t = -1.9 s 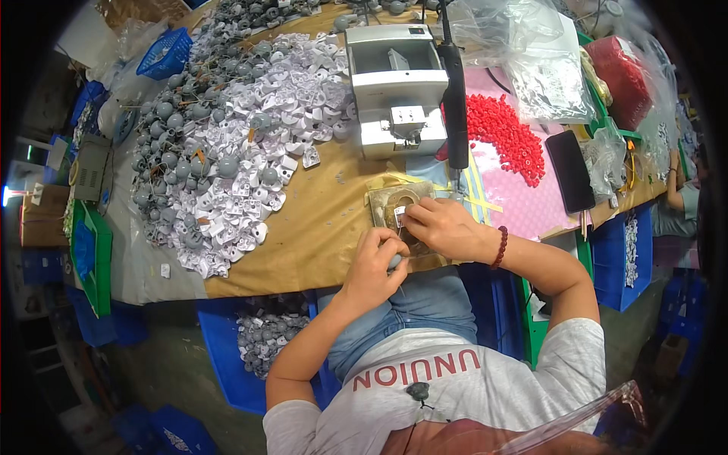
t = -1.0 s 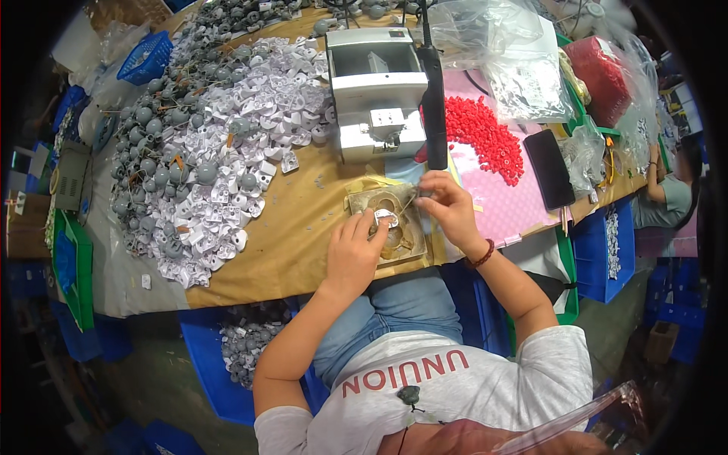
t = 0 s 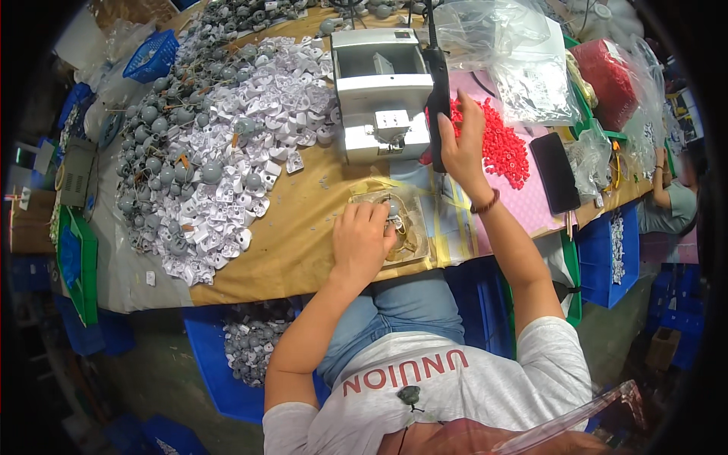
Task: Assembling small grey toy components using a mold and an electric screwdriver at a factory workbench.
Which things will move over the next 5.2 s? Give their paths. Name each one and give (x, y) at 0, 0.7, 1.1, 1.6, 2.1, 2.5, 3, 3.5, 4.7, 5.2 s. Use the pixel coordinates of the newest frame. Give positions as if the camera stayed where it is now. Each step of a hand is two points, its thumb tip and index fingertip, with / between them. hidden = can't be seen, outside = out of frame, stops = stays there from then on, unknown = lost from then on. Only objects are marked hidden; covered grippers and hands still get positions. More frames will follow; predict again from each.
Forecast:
black electric screwdriver: (438, 110) (424, 51) (418, 109) (427, 146) (428, 170) (434, 190) (432, 170) (439, 113) stops
left hand: (387, 231)/(386, 209) (389, 230)/(386, 209) (391, 229)/(386, 209) (388, 229)/(384, 211) (393, 233)/(383, 217) (395, 234)/(382, 218) (391, 229)/(381, 207) (388, 234)/(385, 215) (289, 231)/(277, 224) (364, 229)/(365, 215)
right hand: (439, 117)/(457, 95) (378, 60)/(393, 50) (370, 151)/(384, 111) (375, 191)/(387, 150) (383, 204)/(388, 153) (380, 224)/(384, 188) (384, 216)/(388, 196) (420, 195)/(421, 169) (457, 153)/(458, 148) (462, 165)/(460, 156)

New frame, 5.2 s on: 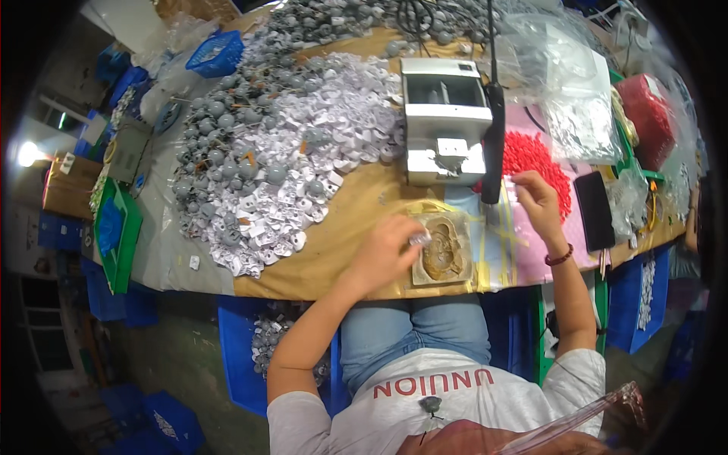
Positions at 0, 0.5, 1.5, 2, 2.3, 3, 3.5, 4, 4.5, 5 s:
grey toy shell with cord: hidden hidden (408, 264) (420, 268) (422, 258) (428, 251) (427, 245) (452, 231) (442, 231) (445, 229)
white plastic toy mechanism: (420, 239) (438, 241) stops
small red plastic piece: (513, 179) hidden hidden (439, 243) hidden hidden hidden hidden hidden hidden
left hand: (416, 245)/(418, 233) (373, 199)/(360, 179) (426, 273)/(420, 226) (430, 273)/(421, 251) (432, 263)/(422, 236) (427, 261)/(428, 231) (425, 260)/(438, 244) (423, 260)/(436, 244) (431, 253)/(435, 245) (436, 247)/(436, 228)
right hand: (511, 195)/(510, 186) (444, 253)/(446, 247) (439, 267)/(411, 252) (448, 263)/(443, 255) (450, 254)/(440, 244) (453, 268)/(449, 255) (488, 254)/(478, 232) (462, 237)/(454, 213) (444, 242)/(442, 219) (443, 233)/(437, 199)

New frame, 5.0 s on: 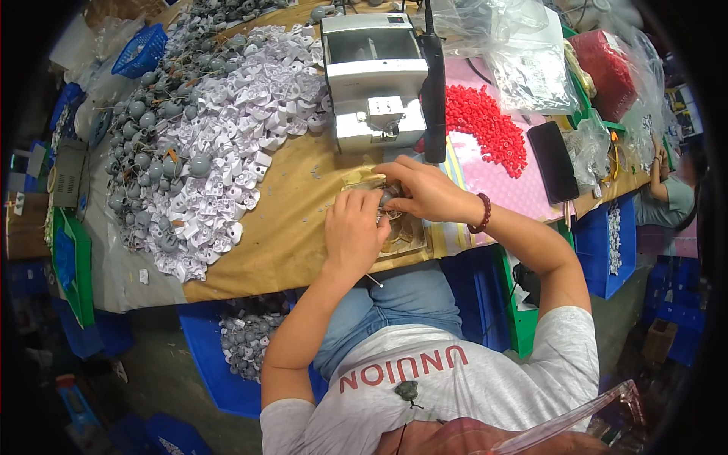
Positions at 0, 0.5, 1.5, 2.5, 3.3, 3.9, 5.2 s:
black electric screwdriver: (433, 100) (488, 75) (418, 123) (424, 152) (434, 97) stops
left hand: (382, 218)/(378, 197) (385, 220)/(382, 197) (383, 221)/(379, 198) (385, 218)/(379, 196) (385, 223)/(379, 204) (264, 315)/(263, 298) (393, 223)/(393, 197)
right hand: (387, 202)/(376, 166) (450, 92)/(498, 62) (371, 169)/(380, 102) (376, 201)/(380, 144) (386, 177)/(386, 171) (459, 147)/(456, 138) (408, 203)/(407, 195)

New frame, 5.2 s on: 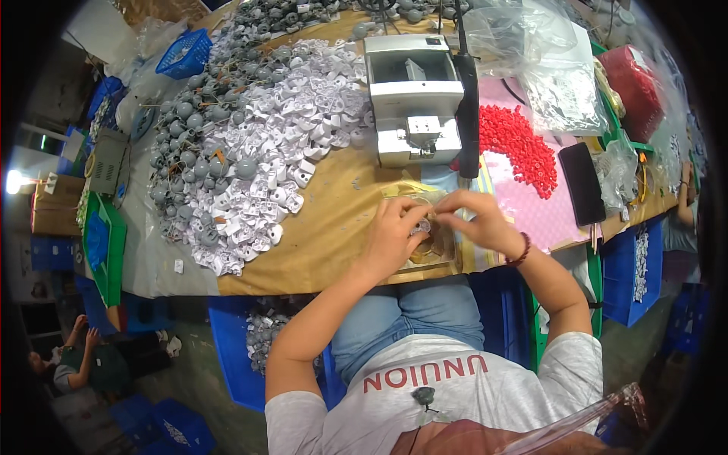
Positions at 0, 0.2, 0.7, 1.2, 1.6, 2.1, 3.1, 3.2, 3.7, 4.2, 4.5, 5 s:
grey toy shell with cord: hidden hidden hidden hidden (385, 211) (352, 210) (407, 256) (402, 252) (463, 208) (443, 198) (448, 197) (422, 214)
grey toy shell with cord: hidden hidden hidden hidden (357, 194) (348, 173) (340, 169) stops
left hand: (426, 237)/(427, 211) (352, 201)/(339, 183) (217, 155)/(214, 155) (379, 201)/(372, 197) (364, 210)/(355, 194) (311, 148)/(314, 144) (414, 261)/(409, 240) (407, 256)/(404, 235) (409, 252)/(420, 226) (408, 252)/(419, 227) stops
right hand: (441, 218)/(441, 211) (421, 234)/(425, 227) (434, 225)/(431, 210) (380, 185)/(368, 179) (380, 187)/(373, 179) (376, 211)/(368, 205) (435, 242)/(423, 229) (440, 244)/(423, 228) (460, 219)/(453, 202) (438, 204)/(433, 188) (444, 191)/(443, 188) (422, 224)/(430, 209)

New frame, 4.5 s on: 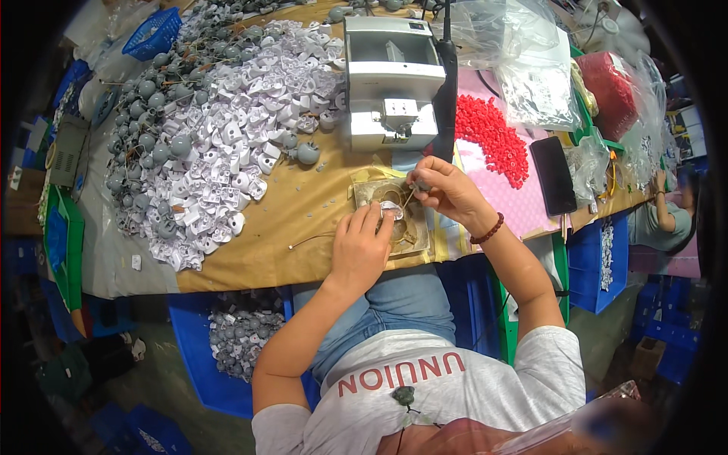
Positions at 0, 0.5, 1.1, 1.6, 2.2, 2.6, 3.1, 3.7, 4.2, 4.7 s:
black electric screwdriver: (445, 102) (445, 102) (444, 102) (500, 52) (420, 89) (432, 121) (444, 153) (439, 173) (460, 110) (444, 104)
grey toy shell with cord: (421, 183) (393, 201) (391, 199) (393, 199) (393, 200) hidden hidden hidden (394, 205) (395, 205)
left hand: (384, 241)/(388, 214) (382, 239)/(386, 217) (388, 220)/(388, 196) (386, 222)/(388, 198) (386, 221)/(387, 199) stops
right hand: (418, 177)/(415, 174) (392, 211)/(401, 196) (435, 115)/(449, 92) (428, 65)/(445, 53) (382, 129)/(395, 110) (381, 177)/(395, 128) (389, 195)/(398, 143) (383, 207)/(388, 182) (442, 130)/(458, 107) (396, 176)/(397, 172)

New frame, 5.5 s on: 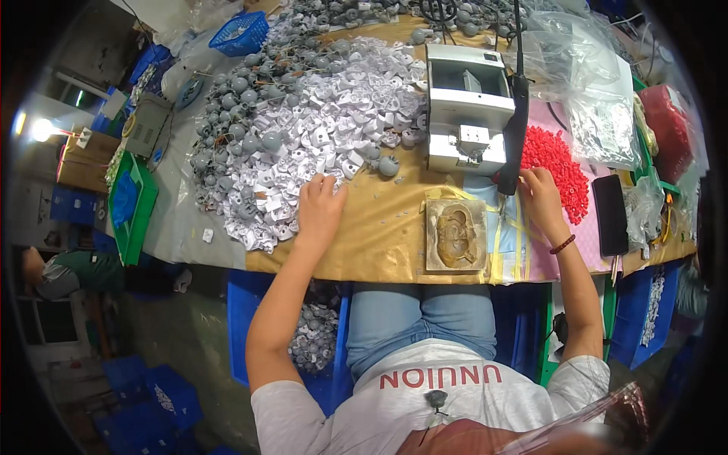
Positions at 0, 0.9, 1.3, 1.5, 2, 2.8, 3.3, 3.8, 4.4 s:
grey toy shell with cord: (388, 166) (390, 166) (378, 169) (392, 218) (433, 266) (471, 241) (492, 227) (480, 210) (460, 219)
left hand: (338, 202)/(342, 192) (407, 189)/(410, 165) (383, 181)/(382, 157) (388, 232)/(397, 197) (438, 275)/(441, 251) (433, 258)/(446, 233) (439, 255)/(454, 232) (440, 253)/(454, 232) (444, 250)/(451, 237)
right hand: (524, 186)/(521, 174) (468, 231)/(474, 225) (456, 244)/(458, 232) (457, 239)/(462, 204) (468, 247)/(464, 239) (470, 259)/(457, 238) (489, 232)/(485, 218) (479, 224)/(475, 216) (462, 229)/(456, 205)

